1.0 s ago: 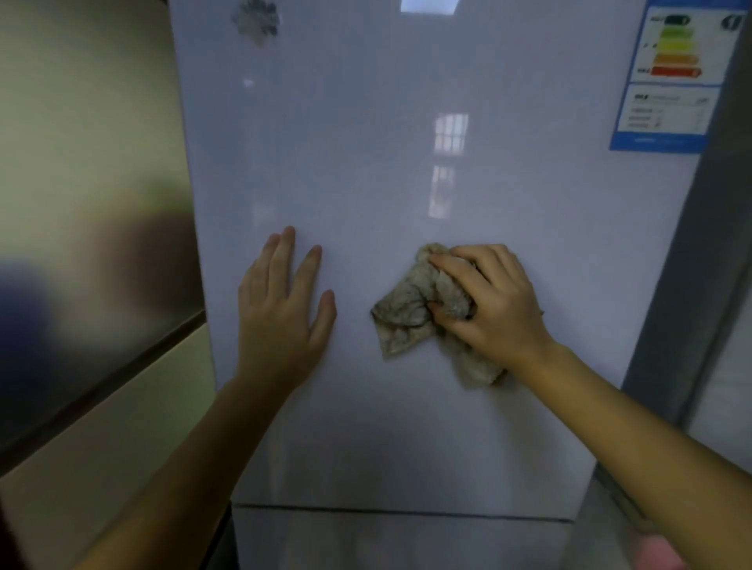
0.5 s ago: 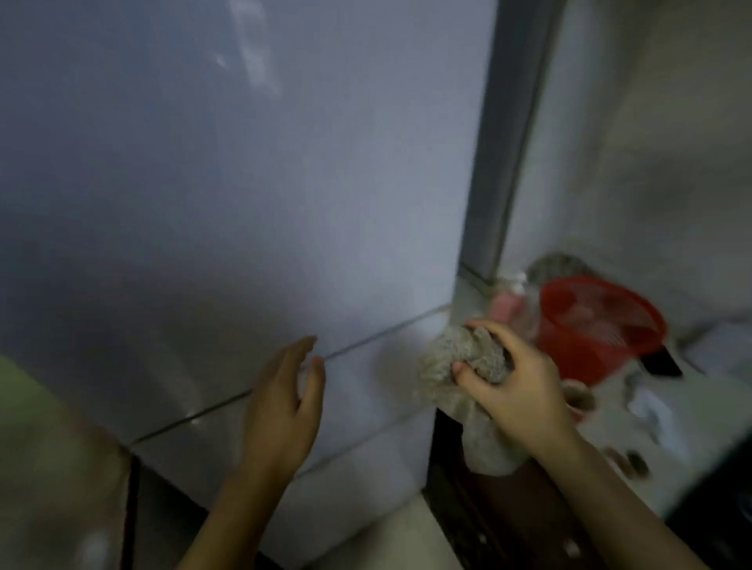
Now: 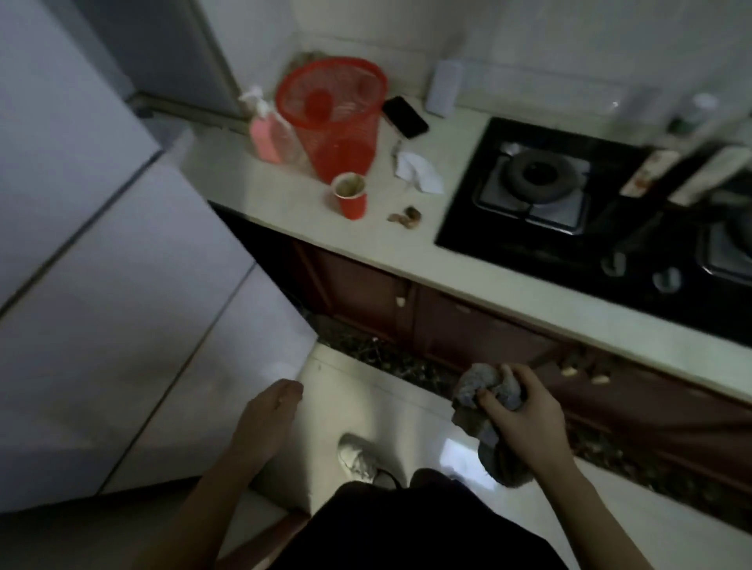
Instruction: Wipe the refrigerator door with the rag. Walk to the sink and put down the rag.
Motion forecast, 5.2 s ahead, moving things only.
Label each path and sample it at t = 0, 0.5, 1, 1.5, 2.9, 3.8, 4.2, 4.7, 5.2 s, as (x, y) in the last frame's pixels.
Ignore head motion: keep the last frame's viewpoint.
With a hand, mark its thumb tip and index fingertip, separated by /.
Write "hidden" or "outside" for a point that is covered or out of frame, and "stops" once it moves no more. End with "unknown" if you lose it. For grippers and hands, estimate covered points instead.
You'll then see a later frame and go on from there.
gray rag: (489, 414) (688, 540) outside outside hidden hidden hidden hidden hidden
left hand: (295, 386)/(302, 409) (491, 388)/(490, 401) outside/(733, 510) outside outside outside outside unknown
right hand: (476, 394)/(490, 373) (690, 519)/(734, 521) outside outside unknown

